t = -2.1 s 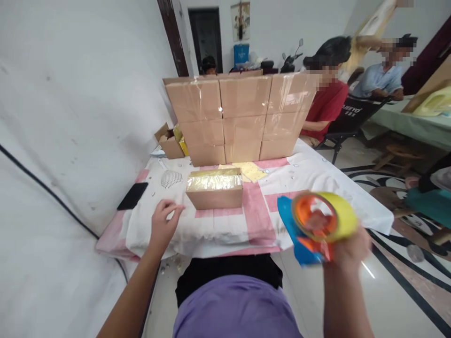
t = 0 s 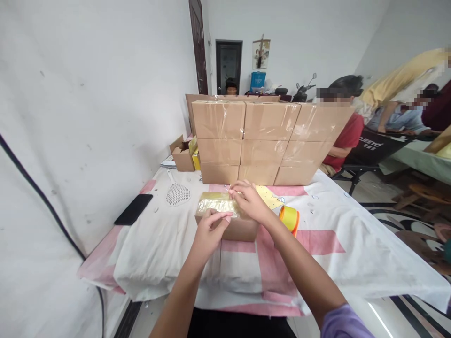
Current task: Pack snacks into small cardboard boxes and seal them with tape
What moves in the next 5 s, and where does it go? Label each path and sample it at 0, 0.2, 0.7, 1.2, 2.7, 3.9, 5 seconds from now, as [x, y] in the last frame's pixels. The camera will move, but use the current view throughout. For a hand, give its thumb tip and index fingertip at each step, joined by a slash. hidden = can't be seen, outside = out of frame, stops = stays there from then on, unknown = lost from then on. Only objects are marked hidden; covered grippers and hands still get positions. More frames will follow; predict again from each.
left hand: [227, 216]/[230, 214] [227, 218]/[230, 210] [236, 247]/[252, 244] [256, 291]/[262, 288] [234, 216]/[234, 208] [233, 228]/[233, 216] [184, 215]/[178, 206]
right hand: [229, 190]/[231, 202] [233, 189]/[232, 200] [257, 224]/[254, 231] [278, 300]/[268, 299] [236, 191]/[243, 198] [287, 198]/[286, 198] [250, 219]/[250, 221]

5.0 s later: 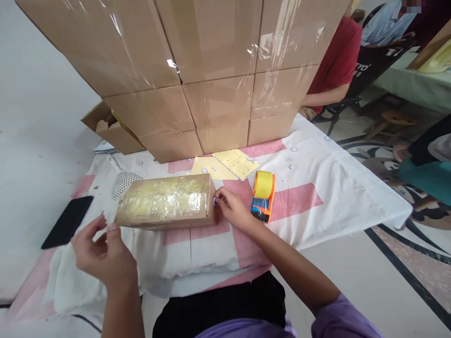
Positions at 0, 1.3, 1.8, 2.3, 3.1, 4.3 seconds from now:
small cardboard box with taped top: [168, 202] [167, 202] [166, 206] [339, 139] [322, 120] [315, 125]
small cardboard box with torn flaps: [113, 129] [113, 129] [113, 129] [113, 129] [113, 129] [26, 127]
left hand: [116, 224]/[102, 215] [115, 221]/[135, 201] [122, 220]/[125, 214] [345, 80]/[335, 86] [113, 191]/[114, 188] [24, 161]/[45, 160]
right hand: [218, 199]/[217, 201] [217, 201]/[215, 197] [207, 241]/[221, 176] [350, 173]/[445, 147] [271, 123]/[296, 95] [69, 169]/[61, 151]

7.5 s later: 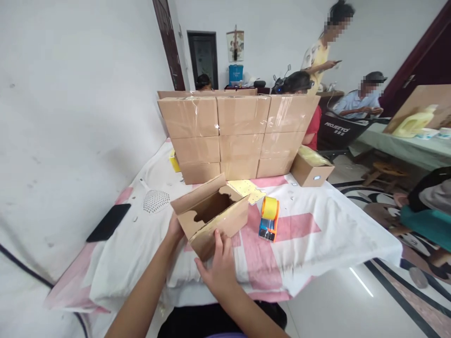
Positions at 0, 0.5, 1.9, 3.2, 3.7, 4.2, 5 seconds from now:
orange and blue tape dispenser: [268, 218] [268, 218] [268, 218] [268, 218] [268, 218] [268, 218] [271, 242]
small cardboard box with torn flaps: [213, 216] [207, 210] [220, 204] [216, 208] [216, 207] [219, 209] [215, 214]
flat white snack packet: hidden hidden [195, 194] [218, 215] hidden hidden hidden
left hand: [187, 202]/[191, 205] [175, 207]/[170, 201] [195, 197]/[196, 189] [185, 203]/[192, 193] [186, 215]/[187, 205] [218, 231]/[220, 206] [255, 258]/[250, 247]
right hand: [199, 257]/[216, 229] [192, 284]/[192, 254] [253, 202]/[254, 208] [258, 214]/[255, 200] [254, 201]/[248, 187] [245, 204]/[233, 205] [266, 242]/[262, 238]

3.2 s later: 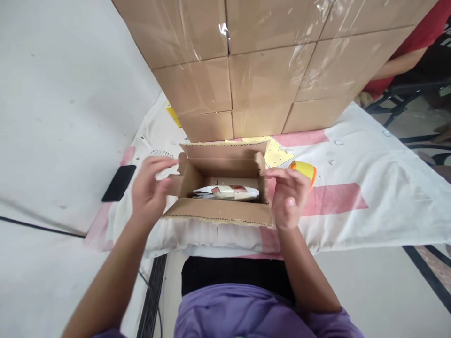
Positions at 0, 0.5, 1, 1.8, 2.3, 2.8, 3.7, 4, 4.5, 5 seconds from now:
orange and blue tape dispenser: [304, 174] [304, 174] [304, 174] [298, 226] [314, 213] [388, 269] [300, 190] stops
small cardboard box with torn flaps: [222, 183] [224, 179] [228, 181] [225, 183] [225, 183] [225, 183] [225, 183] [226, 189] [222, 168] [222, 168]
left hand: [174, 178]/[184, 162] [185, 188]/[185, 175] [227, 209]/[229, 179] [278, 259]/[271, 239] [287, 286]/[290, 309] [192, 221]/[200, 224] [201, 229]/[200, 219] [210, 220]/[212, 204] [226, 202]/[234, 189] [228, 196]/[235, 184]
right hand: [290, 200]/[287, 176] [283, 175]/[274, 151] [267, 179]/[249, 178] [296, 235]/[289, 226] [357, 224]/[328, 236] [422, 277]/[381, 281] [238, 215]/[237, 221] [222, 170]/[227, 175] [293, 142]/[289, 139] [285, 145]/[282, 145]

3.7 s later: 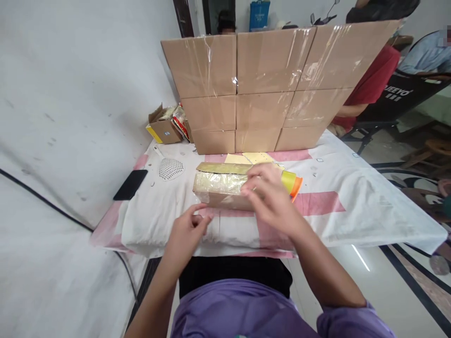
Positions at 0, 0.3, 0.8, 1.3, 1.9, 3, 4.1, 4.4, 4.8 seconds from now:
small cardboard box with torn flaps: [227, 186] [230, 187] [232, 164] [232, 164] [232, 164] [232, 164] [232, 164] [214, 169] [214, 171]
left hand: [212, 214]/[209, 209] [222, 201]/[224, 190] [231, 195]/[238, 185] [232, 191]/[239, 181] [229, 189]/[235, 180] [221, 189]/[224, 181] [195, 182]/[191, 171] [181, 181]/[183, 181] [186, 184]/[186, 184]
right hand: [245, 190]/[244, 196] [230, 169]/[233, 173] [283, 157]/[280, 155] [277, 159]/[275, 159] [274, 160]/[273, 161] [251, 180]/[254, 184] [249, 182]/[240, 185] [243, 188]/[238, 182] [242, 192]/[239, 182]

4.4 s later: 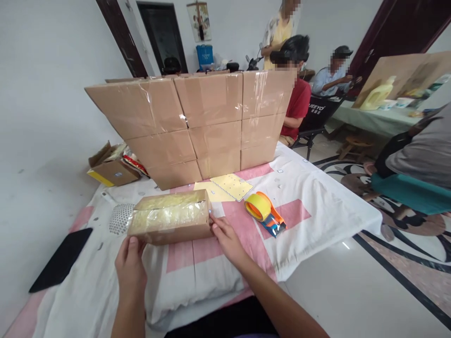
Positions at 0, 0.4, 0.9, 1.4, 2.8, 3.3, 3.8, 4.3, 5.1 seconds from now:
small cardboard box with torn flaps: [171, 217] [173, 218] [174, 217] [173, 215] [205, 167] [308, 163] [290, 147] [282, 149] [282, 149]
cardboard box with yellow side: [111, 166] [111, 166] [111, 166] [111, 166] [111, 166] [111, 166] [111, 166] [111, 166] [78, 153]
left hand: [134, 238]/[138, 235] [143, 239]/[144, 238] [144, 240]/[145, 237] [144, 240]/[143, 237] [177, 176]/[174, 177] [296, 154]/[293, 152] [200, 184]/[202, 185] [89, 183]/[83, 186] [59, 162]/[55, 164]
right hand: [211, 226]/[207, 218] [212, 230]/[207, 218] [212, 215]/[208, 214] [210, 214]/[210, 215] [249, 201]/[257, 176] [311, 185]/[319, 179] [289, 153]/[297, 148] [117, 189]/[113, 177] [91, 181]/[96, 159]

